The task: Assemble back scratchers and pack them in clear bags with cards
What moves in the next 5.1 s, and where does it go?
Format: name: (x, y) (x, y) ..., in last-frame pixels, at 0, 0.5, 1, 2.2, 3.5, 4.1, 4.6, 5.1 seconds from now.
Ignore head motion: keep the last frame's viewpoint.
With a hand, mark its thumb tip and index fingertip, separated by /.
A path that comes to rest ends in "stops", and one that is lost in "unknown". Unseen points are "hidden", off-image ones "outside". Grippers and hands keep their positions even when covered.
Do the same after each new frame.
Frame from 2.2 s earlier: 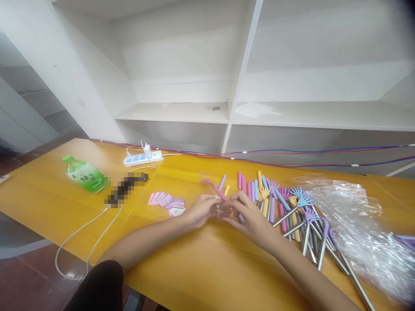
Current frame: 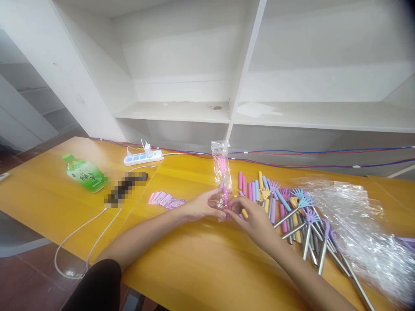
pink back scratcher: (224, 183) (225, 182) (224, 183) (227, 221) (218, 228) (216, 239) (214, 242) (214, 248)
clear plastic bag: (222, 178) (223, 175) (223, 176) (227, 215) (217, 221) (215, 235) (213, 238) (212, 245)
purple and white card: (177, 212) (177, 212) (177, 212) (177, 212) (216, 216) (219, 220) (227, 213) (229, 208)
left hand: (229, 218)/(232, 193) (230, 210)/(232, 193) (230, 208)/(229, 199) (222, 245)/(228, 223) (218, 206)/(211, 213) (217, 205)/(215, 212) (222, 211)/(220, 206) (225, 221)/(219, 203)
right hand: (227, 209)/(229, 208) (225, 208)/(228, 208) (226, 206)/(233, 211) (223, 219)/(222, 223) (213, 232)/(220, 234) (222, 218)/(229, 221) (232, 212)/(238, 216) (234, 215)/(235, 217)

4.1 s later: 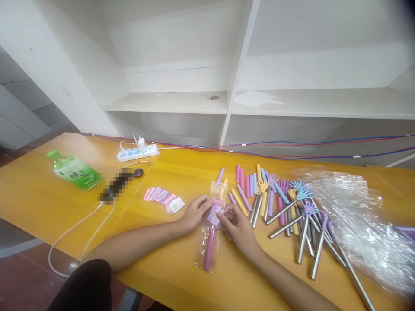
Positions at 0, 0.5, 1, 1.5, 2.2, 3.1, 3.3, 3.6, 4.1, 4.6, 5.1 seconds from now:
pink back scratcher: (211, 235) (210, 238) (210, 245) (204, 251) (203, 247) (199, 248) stops
clear plastic bag: (211, 232) (209, 234) (208, 241) (202, 248) (201, 245) (198, 245) (196, 248) stops
purple and white card: (215, 216) (223, 209) (224, 204) (227, 205) (225, 205) (231, 197) (232, 198) (227, 199) (221, 205) (220, 207) (218, 210)
left hand: (213, 201)/(211, 208) (217, 206)/(216, 201) (221, 217)/(215, 199) (222, 228)/(215, 202) (220, 225)/(215, 203) (217, 217)/(223, 197) (217, 216)/(223, 197) (211, 209)/(222, 196) (205, 203)/(221, 197) stops
right hand: (218, 213)/(225, 216) (228, 207)/(234, 210) (230, 210)/(231, 212) (235, 212)/(232, 210) (232, 212)/(230, 213) (234, 204)/(234, 190) (234, 205)/(236, 193) (232, 206)/(230, 195) (231, 211)/(221, 198) (229, 213)/(222, 204) (229, 216)/(221, 208)

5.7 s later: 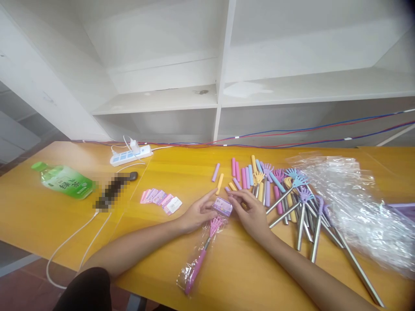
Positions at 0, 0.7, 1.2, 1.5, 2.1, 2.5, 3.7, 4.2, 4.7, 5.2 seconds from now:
pink back scratcher: (203, 251) (201, 253) (204, 248) (203, 255) (211, 257) (221, 254) hidden hidden hidden hidden
clear plastic bag: (202, 250) (199, 252) (202, 246) (202, 253) (210, 255) (221, 253) hidden hidden hidden hidden
purple and white card: (222, 206) (219, 206) (214, 198) (212, 201) (213, 204) (213, 202) hidden hidden hidden hidden
telescopic metal rod with purple claw: (302, 217) (302, 217) (302, 217) (302, 217) (302, 217) (302, 217) (302, 217) (302, 217) (302, 217) (313, 209)
left hand: (219, 215)/(221, 193) (217, 209)/(222, 210) (212, 202)/(216, 202) (215, 205)/(216, 202) (214, 203)/(219, 202) (211, 200)/(216, 201) (203, 197)/(208, 204) (205, 200)/(208, 206) (208, 202)/(210, 209) (211, 206)/(212, 211)
right hand: (231, 199)/(228, 195) (226, 211)/(217, 204) (226, 211)/(221, 206) (223, 215)/(217, 209) (224, 212)/(221, 214) (225, 210)/(221, 208) unknown

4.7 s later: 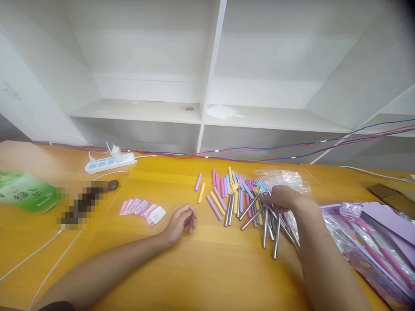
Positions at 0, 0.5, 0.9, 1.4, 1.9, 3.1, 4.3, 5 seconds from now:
telescopic metal rod with purple claw: (266, 219) (275, 213) (206, 204) (191, 192) (183, 192) (244, 208) (232, 215) (236, 206)
purple handle sleeve: (198, 182) (198, 182) (198, 182) (196, 188) (193, 196) (196, 214) (190, 205) (194, 206)
left hand: (193, 211)/(194, 218) (195, 214)/(196, 220) (202, 225)/(205, 230) (190, 209)/(189, 220) (185, 205)/(187, 219) (195, 211)/(194, 210) (190, 204)/(187, 204) (187, 202)/(188, 204)
right hand: (263, 199)/(274, 203) (265, 199)/(271, 198) (211, 189)/(214, 190) (196, 185)/(193, 186) (202, 207)/(193, 207) (241, 201)/(233, 205) (229, 212)/(219, 211) (235, 201)/(227, 202)

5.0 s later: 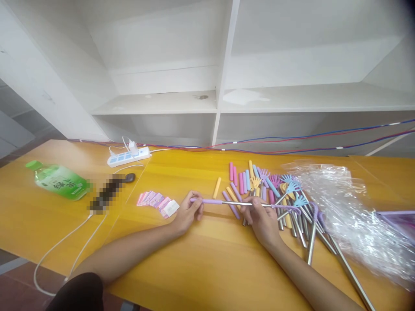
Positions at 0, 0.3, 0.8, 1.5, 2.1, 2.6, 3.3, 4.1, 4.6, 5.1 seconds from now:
telescopic metal rod with purple claw: (256, 205) (248, 197) (250, 204) (242, 207) (235, 210) (230, 213) (228, 215) (230, 213) (220, 192) (218, 185)
purple handle sleeve: (207, 201) (205, 199) (204, 208) (203, 209) (202, 211) (203, 213) (205, 215) (207, 209) hidden hidden
left hand: (199, 197)/(201, 199) (196, 195)/(195, 201) (198, 202)/(197, 207) (196, 203)/(197, 207) (196, 205)/(197, 208) (196, 206)/(197, 210) (198, 207)/(200, 212) (205, 201)/(206, 206) (208, 197)/(210, 197) (204, 188)/(202, 190)
right hand: (255, 199)/(246, 199) (281, 193)/(272, 195) (273, 194)/(271, 195) (262, 200)/(259, 202) (247, 205)/(247, 208) (241, 210)/(240, 214) (237, 211)/(237, 216) (238, 214)/(236, 211) (229, 193)/(228, 196) (226, 187)/(228, 191)

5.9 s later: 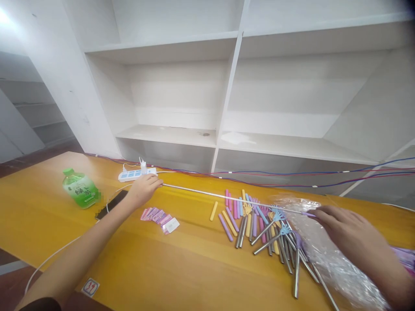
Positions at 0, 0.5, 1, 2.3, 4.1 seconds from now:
telescopic metal rod with purple claw: (233, 199) (240, 209) (240, 215) (219, 204) (237, 206)
purple handle sleeve: (160, 184) (163, 194) (160, 194) (208, 202) (160, 192)
left hand: (162, 187)/(164, 187) (164, 195)/(164, 193) (160, 195)/(162, 194) (209, 205)/(206, 206) (158, 193)/(154, 196)
right hand: (316, 221)/(305, 216) (328, 234)/(316, 225) (336, 237)/(329, 231) (228, 205)/(225, 206) (328, 225)/(327, 225)

